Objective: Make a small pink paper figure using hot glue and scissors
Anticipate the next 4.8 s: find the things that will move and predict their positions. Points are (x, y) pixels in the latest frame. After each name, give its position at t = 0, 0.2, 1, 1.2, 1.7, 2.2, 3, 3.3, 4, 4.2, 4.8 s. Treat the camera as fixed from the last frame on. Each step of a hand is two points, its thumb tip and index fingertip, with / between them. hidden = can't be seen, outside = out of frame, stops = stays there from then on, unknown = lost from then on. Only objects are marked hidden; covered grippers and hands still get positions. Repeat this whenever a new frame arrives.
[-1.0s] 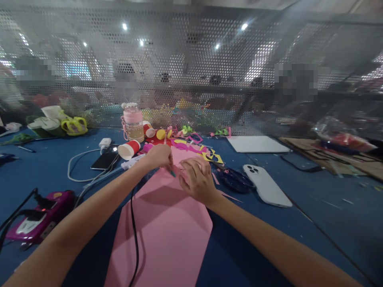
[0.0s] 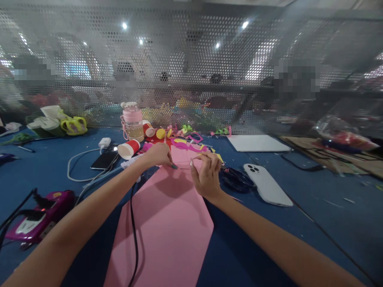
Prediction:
left hand: (174, 165)/(170, 163) (174, 167)/(170, 164) (172, 161)/(171, 163) (174, 162)/(172, 162) (176, 169)/(173, 166) (177, 169)/(180, 157) (176, 170)/(178, 166) stops
right hand: (193, 164)/(195, 158) (190, 167)/(193, 160) (188, 171)/(191, 164) (188, 171)/(190, 164) (184, 166)/(185, 161) (183, 163)/(181, 167) (183, 164)/(183, 168) stops

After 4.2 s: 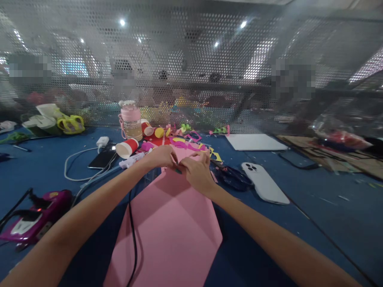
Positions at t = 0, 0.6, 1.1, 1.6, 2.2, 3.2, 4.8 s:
pink polygonal paper sheet: (168, 226) (167, 227) (167, 227) (167, 226) (167, 225) (168, 225) (186, 170)
left hand: (174, 169)/(177, 164) (172, 171)/(178, 164) (173, 171)/(177, 166) (174, 172)/(177, 165) (172, 170)/(174, 166) (174, 171)/(177, 167) (173, 144)/(168, 141)
right hand: (181, 165)/(179, 169) (182, 164)/(179, 169) (181, 164)/(181, 170) (181, 164)/(182, 169) (182, 164)/(183, 170) (183, 162)/(183, 168) (153, 199)/(154, 198)

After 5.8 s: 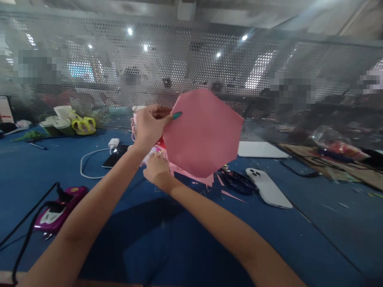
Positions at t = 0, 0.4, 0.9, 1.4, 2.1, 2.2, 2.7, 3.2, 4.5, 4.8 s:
pink polygonal paper sheet: (202, 133) (200, 144) (204, 191) (208, 197) (209, 197) (209, 197) (209, 198) (208, 196) (209, 197) (203, 188)
white hot glue gun: (171, 177) (194, 189) (219, 158) (200, 159) (200, 159) (200, 158) (201, 158) (200, 159) (201, 155) (211, 151)
left hand: (177, 116)/(172, 112) (171, 127)/(166, 126) (183, 162)/(177, 160) (182, 162)/(176, 160) (180, 163)/(175, 160) (180, 164)/(175, 160) (182, 163)/(176, 160) (181, 163)/(175, 159) (182, 163)/(176, 160) (178, 160)/(174, 156)

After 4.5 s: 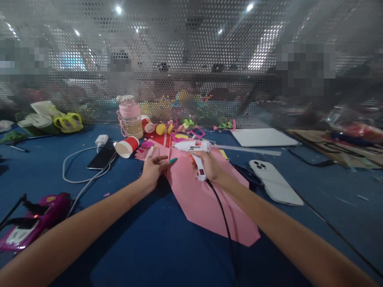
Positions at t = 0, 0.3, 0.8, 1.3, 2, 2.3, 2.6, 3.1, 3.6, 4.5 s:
pink polygonal paper sheet: (205, 198) (199, 187) (158, 121) (176, 215) (168, 242) (173, 242) (176, 242) (180, 242) (183, 241) (187, 241)
white hot glue gun: (195, 151) (207, 146) (192, 165) (188, 166) (181, 168) stops
left hand: (174, 161)/(168, 157) (170, 157)/(165, 153) (137, 108)/(128, 103) (156, 148)/(157, 141) (174, 186)/(175, 178) (175, 187)/(176, 179) (175, 186)/(176, 180) (177, 186)/(175, 179) (177, 186)/(176, 178) (175, 184)/(177, 179)
right hand: (192, 153)/(192, 158) (202, 146)/(198, 150) (185, 173)/(193, 161) unknown

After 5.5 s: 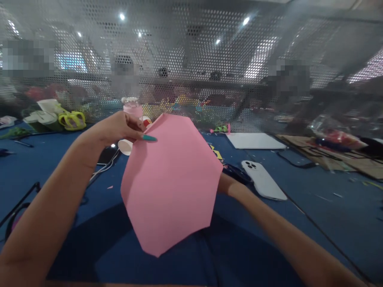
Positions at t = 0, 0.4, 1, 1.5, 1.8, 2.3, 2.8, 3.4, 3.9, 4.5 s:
pink polygonal paper sheet: (171, 182) (164, 199) (191, 196) (197, 203) (202, 209) stops
white hot glue gun: hidden hidden (227, 138) (201, 160) (200, 163) (198, 165) (198, 165) (203, 165) stops
left hand: (148, 139)/(147, 136) (151, 151)/(151, 148) (171, 162)/(165, 159) (175, 165)/(170, 161) (173, 174)/(172, 164) (174, 174)/(173, 166) (171, 173)/(174, 162) (177, 165)/(170, 160) (168, 159)/(173, 149) (171, 159)/(167, 156)

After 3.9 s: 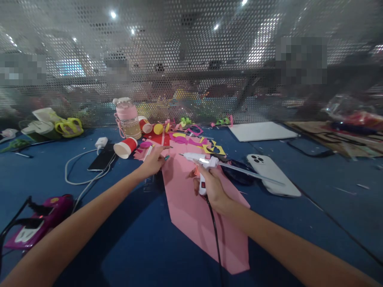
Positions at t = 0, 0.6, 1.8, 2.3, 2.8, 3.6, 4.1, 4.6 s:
pink polygonal paper sheet: (201, 210) (202, 210) (202, 210) (200, 210) (169, 198) (165, 208) (152, 209) (148, 210)
white hot glue gun: (202, 165) (203, 165) (202, 166) (198, 169) (210, 153) (223, 165) stops
left hand: (166, 160)/(170, 149) (169, 160)/(165, 157) (163, 156)/(160, 164) (163, 157)/(160, 163) (142, 146)/(139, 150) (150, 150)/(151, 154) (146, 146)/(147, 149) (150, 139)/(154, 138)
right hand: (195, 163)/(192, 171) (195, 161)/(192, 173) (194, 163)/(192, 171) (192, 167)/(188, 177) (213, 163)/(216, 158) (173, 147)/(171, 140) (176, 154)/(179, 144) (183, 142)/(164, 155)

